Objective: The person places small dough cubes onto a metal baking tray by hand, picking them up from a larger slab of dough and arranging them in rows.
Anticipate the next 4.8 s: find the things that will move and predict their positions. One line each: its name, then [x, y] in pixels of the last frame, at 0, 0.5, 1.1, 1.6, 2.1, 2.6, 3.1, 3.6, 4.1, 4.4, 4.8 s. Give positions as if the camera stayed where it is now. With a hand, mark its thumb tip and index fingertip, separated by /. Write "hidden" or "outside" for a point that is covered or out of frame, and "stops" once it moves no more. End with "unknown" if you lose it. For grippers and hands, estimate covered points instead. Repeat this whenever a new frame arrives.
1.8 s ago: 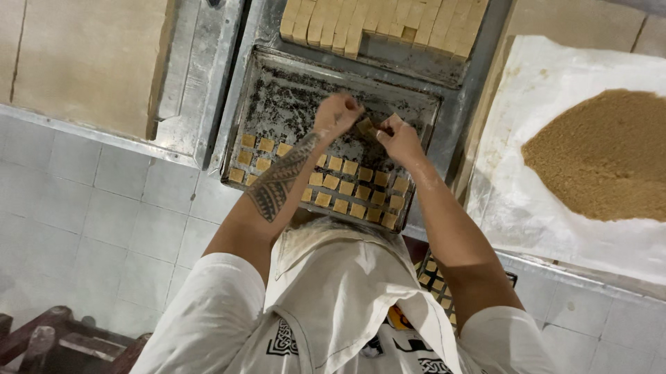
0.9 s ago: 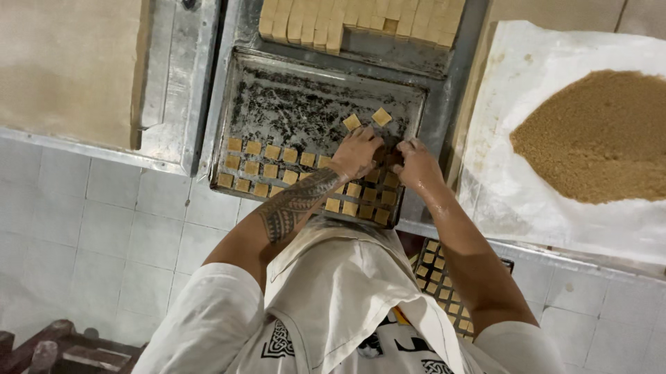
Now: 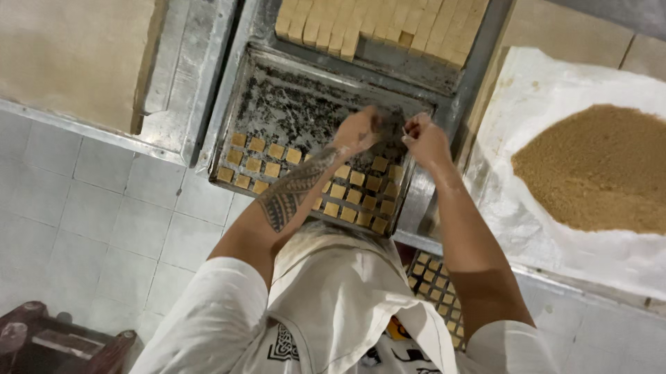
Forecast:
small stack of dough squares: [349, 50] [349, 50] [349, 50] [376, 68] [399, 82] [390, 78] [392, 119] [399, 121] [392, 117] stops
dough square: [377, 125] [383, 144] [402, 157] stops
dough square: [407, 131] [403, 150] [418, 160] stops
dough square: hidden hidden hidden hidden hidden hidden hidden hidden [381, 112] [357, 155] [355, 162]
dough square: hidden hidden hidden hidden hidden hidden hidden hidden [403, 115] [374, 161] [370, 167]
left hand: [376, 131]/[371, 125] [373, 145]/[381, 129] [381, 147]/[380, 132] [246, 187]/[249, 183] [236, 182]/[241, 179] [246, 186]/[250, 184] [301, 159]/[297, 151] [373, 126]/[383, 112] [387, 110]/[379, 113] [358, 152]/[356, 149] [346, 167]/[354, 149]
right hand: [402, 138]/[408, 128] [402, 157]/[409, 137] [409, 121]/[418, 116] [399, 61]/[409, 64] [412, 65]/[421, 71] [405, 66]/[408, 74] [401, 115]/[403, 105] [401, 134]/[405, 110] [405, 118]/[409, 114] [378, 159]/[379, 150] [369, 176]/[373, 154]

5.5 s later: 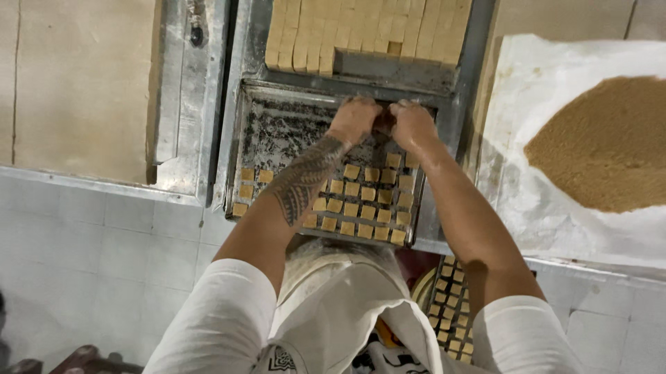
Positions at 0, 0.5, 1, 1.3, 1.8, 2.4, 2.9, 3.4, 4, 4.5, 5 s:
dough square: hidden [328, 158] [320, 172] [325, 175] [332, 166] hidden hidden hidden hidden hidden hidden
dough square: hidden hidden hidden hidden hidden [340, 150] [341, 151] [352, 160] stops
dough square: hidden hidden hidden hidden hidden [362, 154] [359, 154] [370, 165] stops
dough square: hidden hidden hidden hidden hidden hidden hidden hidden [324, 123] [298, 156] [304, 164]
dough square: hidden hidden hidden hidden hidden hidden hidden hidden [385, 128] [317, 160] [318, 164]
left hand: [370, 119]/[377, 111] [325, 156]/[326, 151] [316, 181]/[317, 158] [319, 177]/[325, 162] [364, 117]/[373, 105] [343, 146]/[333, 148] [340, 152]/[347, 131] [356, 131]/[364, 121] [326, 125]/[319, 126] [293, 161]/[295, 151] [294, 162]/[300, 151]
right hand: [396, 125]/[392, 110] [353, 160]/[356, 158] [342, 182]/[346, 162] [349, 179]/[358, 161] [392, 126]/[392, 111] [369, 150]/[372, 149] [367, 157]/[372, 137] [384, 139]/[384, 124] [385, 127]/[389, 122] [314, 163]/[319, 157] [317, 173]/[327, 154]

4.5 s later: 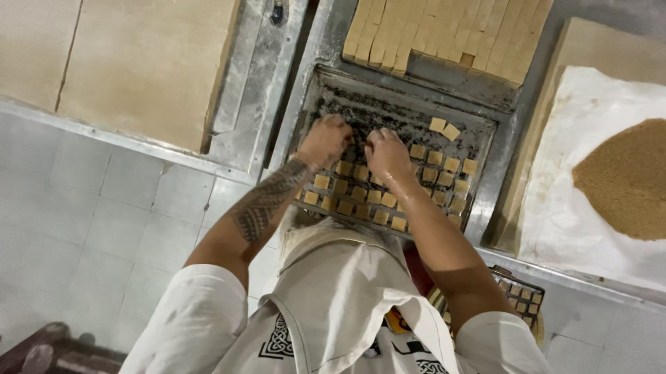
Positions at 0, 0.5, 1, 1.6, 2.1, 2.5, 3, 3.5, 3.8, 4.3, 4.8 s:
dough square: hidden hidden hidden hidden [414, 102] [376, 140] [371, 138] [367, 137] [364, 136] hidden hidden
dough square: hidden hidden hidden hidden [457, 123] [395, 144] [393, 142] [390, 140] [388, 139] hidden hidden
left hand: [342, 146]/[344, 136] [342, 147]/[350, 137] [413, 134]/[418, 123] [416, 121]/[422, 114] [409, 108]/[404, 106] [371, 134]/[374, 128] [408, 135]/[411, 118] [410, 118]/[412, 109] [346, 107]/[343, 101] [346, 130]/[341, 128] [368, 147]/[366, 136]
right hand: [366, 150]/[371, 145] [367, 161]/[378, 144] [443, 144]/[450, 133] [444, 130]/[444, 120] [454, 124]/[455, 124] [408, 146]/[404, 129] [445, 141]/[457, 131] [439, 134]/[447, 123] [413, 124]/[418, 116] [370, 136]/[373, 128] [396, 147]/[399, 130]

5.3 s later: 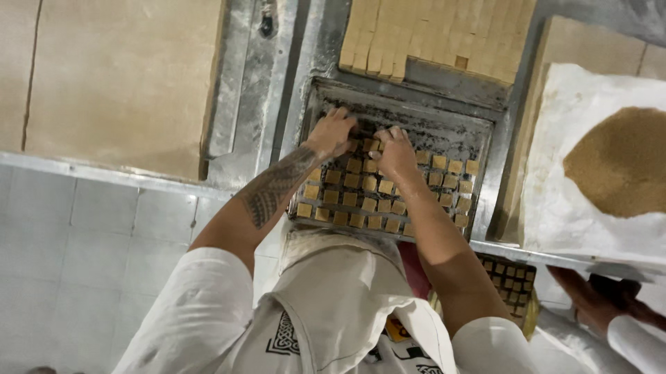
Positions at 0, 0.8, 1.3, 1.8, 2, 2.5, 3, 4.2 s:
small stack of dough squares: [398, 74] [398, 74] [398, 74] [396, 83] [396, 84] [420, 94] [372, 119] [372, 121]
left hand: [343, 141]/[353, 123] [334, 150]/[330, 138] [279, 190]/[278, 185] [290, 184]/[291, 178] [294, 184]/[295, 179] [297, 182]/[298, 174] [354, 127]/[358, 109] [318, 170]/[309, 171]
right hand: [372, 154]/[378, 137] [403, 91]/[409, 94] [388, 55]/[393, 65] [398, 75]/[398, 85] [399, 75]/[402, 83] [423, 91]/[429, 88] [377, 123]/[375, 108] [383, 132]/[386, 128]

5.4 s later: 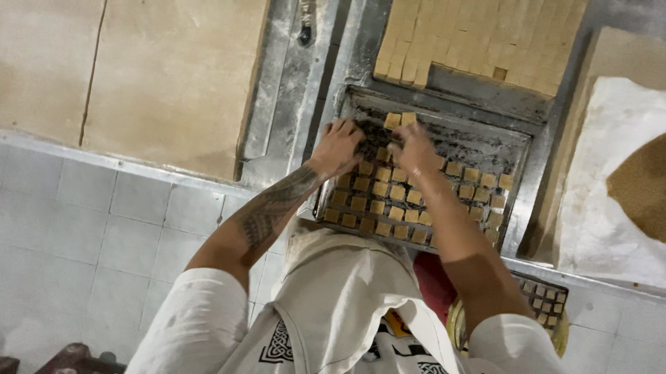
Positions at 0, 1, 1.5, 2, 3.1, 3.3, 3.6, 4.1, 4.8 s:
dough square: hidden hidden hidden hidden hidden hidden hidden [373, 96] [485, 148]
dough square: hidden hidden hidden hidden hidden hidden hidden [406, 103] [500, 156]
left hand: [359, 159]/[361, 136] [380, 127]/[381, 113] [379, 120]/[381, 114] [382, 120]/[377, 118] [368, 139]/[371, 120] [384, 132]/[387, 114] [371, 116]/[373, 107] [366, 100]/[363, 99] [471, 152]/[471, 138]
right hand: [387, 148]/[395, 131] [410, 136]/[417, 131] [409, 144]/[414, 141] [410, 146]/[417, 143] [400, 132]/[405, 120] [406, 133]/[410, 117] [401, 117]/[400, 109] [402, 105]/[403, 102] [496, 156]/[497, 146]

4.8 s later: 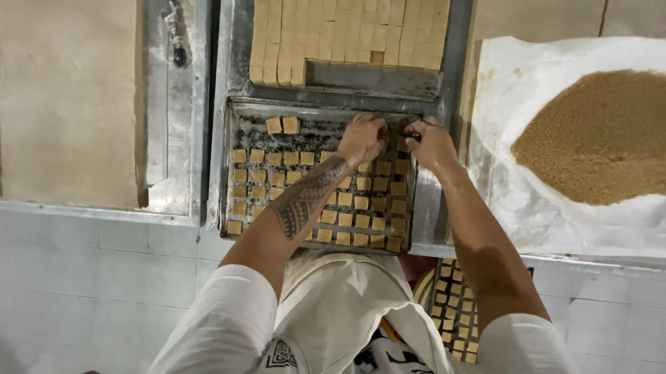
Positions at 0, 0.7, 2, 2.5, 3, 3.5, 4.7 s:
dough square: [382, 139] [388, 140] [382, 153] hidden hidden hidden hidden
dough square: hidden hidden [273, 125] [343, 140] [331, 139] hidden hidden
dough square: hidden hidden [327, 125] [364, 140] [355, 142] hidden hidden
left hand: [384, 142]/[382, 128] [380, 147]/[386, 127] [279, 127]/[277, 120] [339, 143]/[343, 128] [331, 146]/[335, 124] [269, 135]/[272, 121] [380, 128]/[378, 124]
right hand: [408, 143]/[411, 131] [405, 152]/[409, 132] [331, 128]/[337, 122] [368, 145]/[371, 130] [355, 147]/[358, 129] [296, 132]/[294, 121] [400, 130]/[406, 122]

